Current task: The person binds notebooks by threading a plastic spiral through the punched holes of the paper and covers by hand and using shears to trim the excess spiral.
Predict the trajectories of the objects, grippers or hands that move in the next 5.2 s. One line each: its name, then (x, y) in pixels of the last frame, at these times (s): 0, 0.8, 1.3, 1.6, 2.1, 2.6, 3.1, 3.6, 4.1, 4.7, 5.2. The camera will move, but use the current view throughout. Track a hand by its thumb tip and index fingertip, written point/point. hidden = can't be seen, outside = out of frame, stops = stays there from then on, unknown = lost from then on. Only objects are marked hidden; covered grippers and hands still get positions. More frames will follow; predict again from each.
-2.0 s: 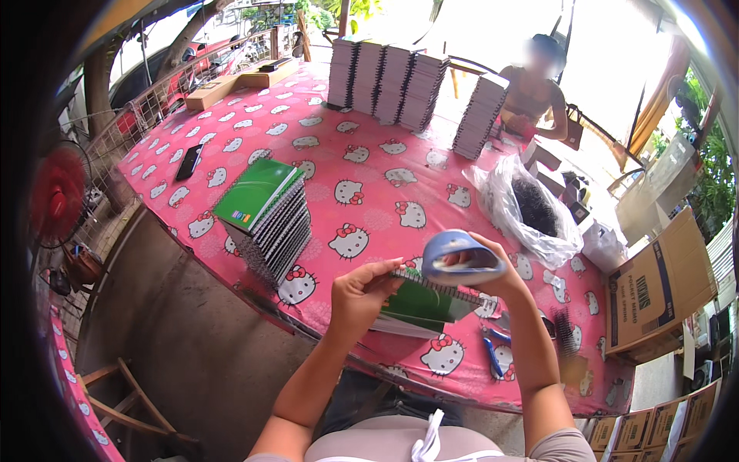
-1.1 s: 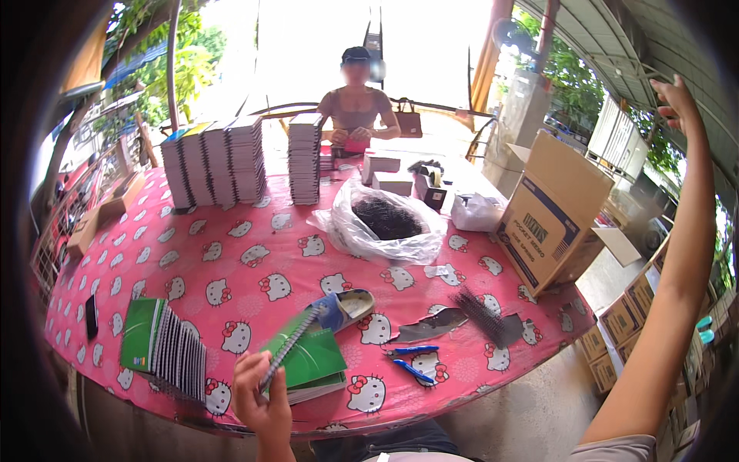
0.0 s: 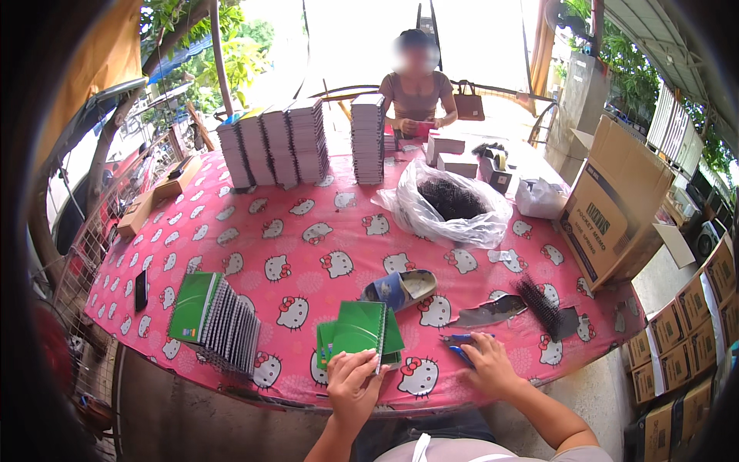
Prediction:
blue-handled shears: (460, 346) (406, 366) (411, 376) (459, 349) stops
green notebook: (359, 333) (353, 332) (359, 328) (334, 325) (189, 276) (199, 303) (191, 307) stops
green notebook: (391, 338) (391, 338) (391, 338) (391, 338) (391, 338) (391, 338) (359, 338) (354, 341) (367, 331) (364, 331) (362, 336)
black plastic spiral: hidden hidden hidden hidden hidden hidden hidden hidden (526, 288) (525, 285) (416, 323)
left hand: (385, 367)/(375, 360) (379, 361)/(369, 358) (380, 364)/(378, 361) (357, 342)/(356, 339) (148, 340)/(150, 319) (160, 326)/(177, 316) (201, 397)/(180, 357) (345, 344)/(333, 322) (373, 336)/(367, 326) (380, 332)/(369, 322) (381, 334)/(370, 324)
right hand: (457, 373)/(467, 337) (412, 380)/(411, 350) (425, 370)/(419, 375) (444, 349)/(449, 319) (213, 254)/(213, 241) (209, 261)/(222, 264) (379, 322)/(386, 310) (362, 343)/(376, 325) (521, 297)/(530, 289) (526, 287)/(529, 283) (413, 324)/(404, 313)

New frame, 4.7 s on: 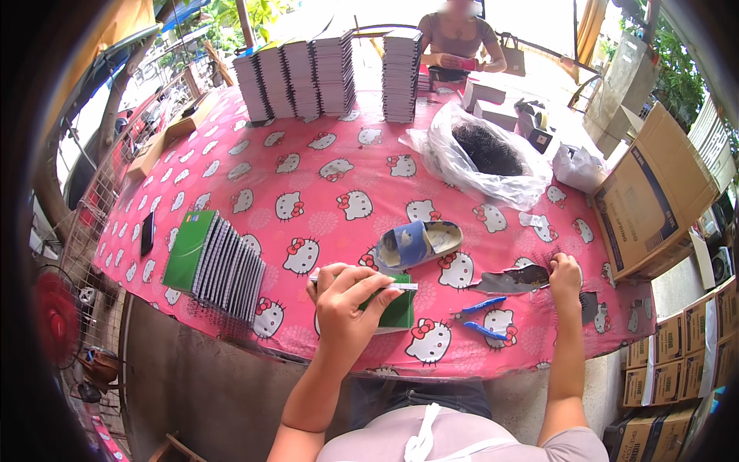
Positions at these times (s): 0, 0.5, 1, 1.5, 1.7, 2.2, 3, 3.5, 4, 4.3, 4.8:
blue slide sandal: (418, 244) (418, 244) (418, 244) (418, 244) (418, 244) (418, 244) (418, 244) (422, 236) (385, 228) (387, 245) (403, 257)
green notebook: (379, 293) (377, 298) (378, 295) (390, 303) (392, 295) (391, 299) (400, 283) (402, 284) (373, 294) (380, 299) (363, 271)
black plastic spiral: (552, 259) (438, 289) (434, 279) (424, 280) (413, 283) (411, 280) (444, 237) (416, 273) (382, 275) (392, 280) (383, 271)
left hand: (396, 293)/(384, 280) (397, 295)/(386, 283) (396, 290)/(387, 280) (408, 289)/(400, 274) (406, 286)/(399, 271) (407, 283)/(401, 272) (413, 281)/(398, 264) (399, 275)/(384, 253) (344, 290)/(331, 268) (350, 290)/(340, 267) (379, 324)/(376, 320)
right hand: (553, 261)/(556, 257) (434, 288)/(426, 274) (432, 285)/(427, 275) (430, 280)/(430, 269) (429, 277)/(429, 271) (418, 275)/(419, 273) (448, 228)/(442, 215) (430, 230)/(419, 220) (397, 246)/(386, 221) (406, 254)/(400, 233) (468, 326)/(471, 288)

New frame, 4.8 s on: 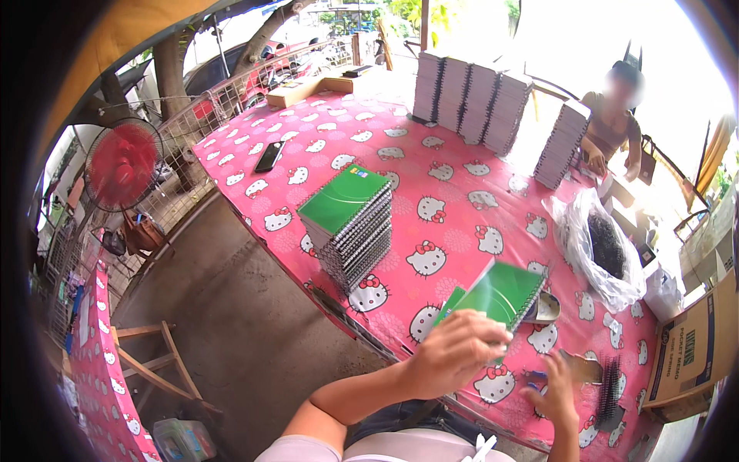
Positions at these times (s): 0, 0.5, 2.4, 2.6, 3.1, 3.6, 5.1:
blue-handled shears: (536, 382) (509, 390) (543, 384) stops
green notebook: (500, 298) (483, 317) (342, 191) stops
green notebook: (451, 305) (451, 305) (485, 327) (487, 330) (499, 326) (502, 334) (506, 336)
black plastic spiral: (528, 305) (501, 331) (364, 202) stops
black plastic spiral: hidden hidden hidden hidden (610, 365) (578, 336) (535, 339)
left hand: (492, 347)/(497, 342) (487, 354)/(483, 345) (462, 312)/(459, 267) (470, 328)/(486, 299) (506, 330)/(509, 318) (515, 337)/(518, 320) (516, 334)/(513, 322)
right hand: (526, 385)/(546, 354) (501, 398)/(521, 373) (509, 332)/(523, 326) (496, 336)/(512, 329) (594, 369)/(609, 364) (581, 355)/(583, 341) (527, 341)/(536, 330)

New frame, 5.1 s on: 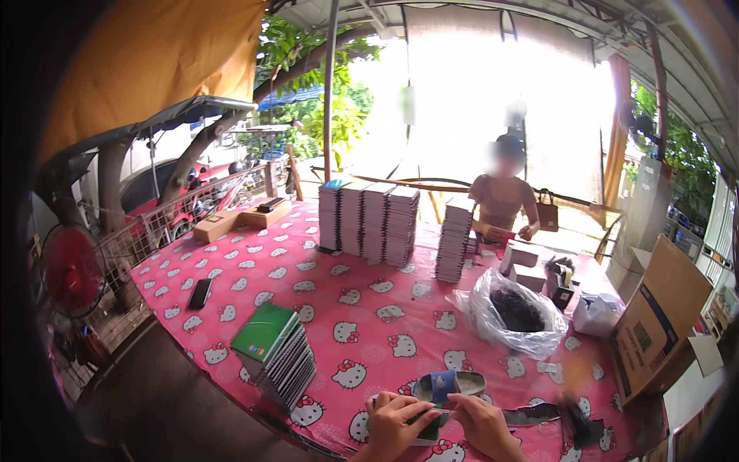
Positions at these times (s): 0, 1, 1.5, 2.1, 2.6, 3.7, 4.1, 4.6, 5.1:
blue slide sandal: (449, 386) (446, 385) (495, 368) (438, 377) (436, 386) (420, 382) stops
green notebook: (423, 417) (422, 415) (412, 416) (413, 417) (400, 421) (384, 413) (358, 413) (328, 418) (251, 334)
black plastic spiral: (451, 411) (456, 411) (448, 412) (433, 409) (418, 413) (380, 408) (350, 411) (320, 418) (271, 343)
left hand: (435, 413)/(428, 405) (416, 419)/(415, 403) (415, 415)/(403, 405) (401, 410)/(387, 391) (383, 411)/(380, 393) (391, 411)/(389, 397) (361, 416)/(356, 403) (332, 421)/(323, 413) (208, 327)/(225, 314)
right hand: (445, 415)/(450, 404) (444, 386)/(453, 376) (463, 384)/(465, 370) (458, 387)/(452, 369) (438, 394)/(433, 374) (396, 412)/(400, 394) (360, 413)/(360, 401) (334, 420)/(331, 409) (281, 308)/(287, 295)

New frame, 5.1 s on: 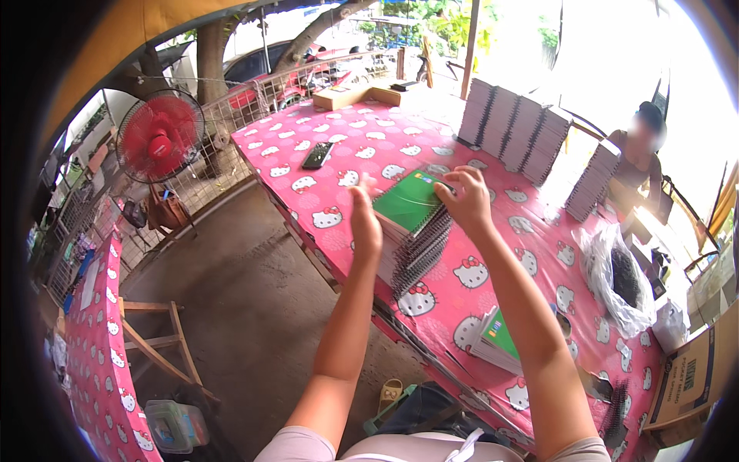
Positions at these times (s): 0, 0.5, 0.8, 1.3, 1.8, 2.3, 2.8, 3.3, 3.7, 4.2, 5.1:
green notebook: (502, 335) (502, 335) (530, 323) (550, 331) (555, 328) (560, 325) (565, 329) (573, 328) (575, 329) (574, 323) (568, 328)
left hand: (351, 184)/(370, 174) (304, 236)/(308, 214) (490, 303)/(484, 273) (495, 306)/(492, 286) (501, 312)/(503, 291) (514, 309)/(519, 299) (517, 314)/(509, 309) (514, 314)/(514, 303) (514, 316)/(511, 303) (511, 327)/(521, 285) (532, 330)/(535, 322)
right hand: (442, 182)/(451, 171) (541, 320)/(552, 296) (540, 337)/(551, 324) (541, 335)/(549, 324) (549, 329)/(556, 317) (551, 331)/(557, 321) (556, 332)/(563, 322) (561, 332)/(568, 323) (560, 334)/(567, 323) (546, 335)/(572, 315) (566, 360)/(597, 344)

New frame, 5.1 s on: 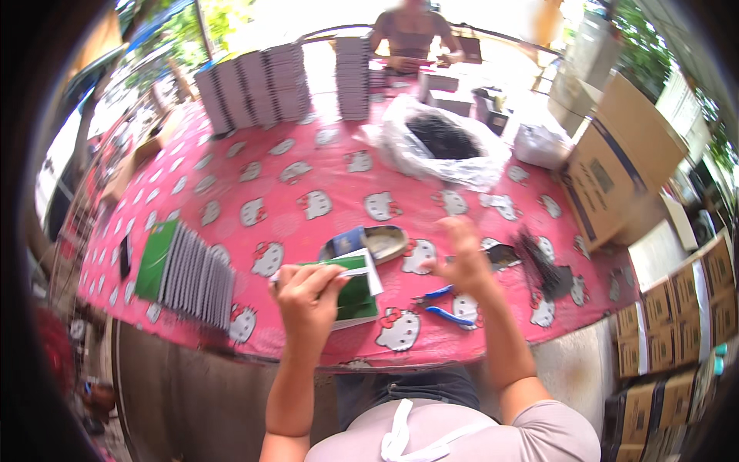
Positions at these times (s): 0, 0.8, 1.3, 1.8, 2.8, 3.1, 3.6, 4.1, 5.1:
blue slide sandal: (365, 245) (365, 245) (365, 245) (365, 245) (365, 245) (365, 245) (365, 245) (416, 195) (358, 244)
black plastic spiral: hidden (502, 231) (426, 231) (445, 221) (387, 267) (382, 269) (406, 276) (395, 268) (376, 253)
left hand: (344, 279)/(339, 271) (352, 276)/(347, 268) (354, 273)/(346, 259) (357, 274)/(346, 263) (362, 280)/(351, 270) (357, 282)/(352, 267) (352, 289)/(346, 272) (354, 284)/(338, 268) (331, 275)/(321, 267)
right hand: (430, 265)/(451, 229) (503, 243)/(512, 235) (445, 244)/(438, 229) (444, 228)/(441, 208) (383, 273)/(382, 262) (370, 272)/(375, 262) (375, 259)/(368, 252) (398, 227)/(397, 210) (406, 207)/(399, 188)

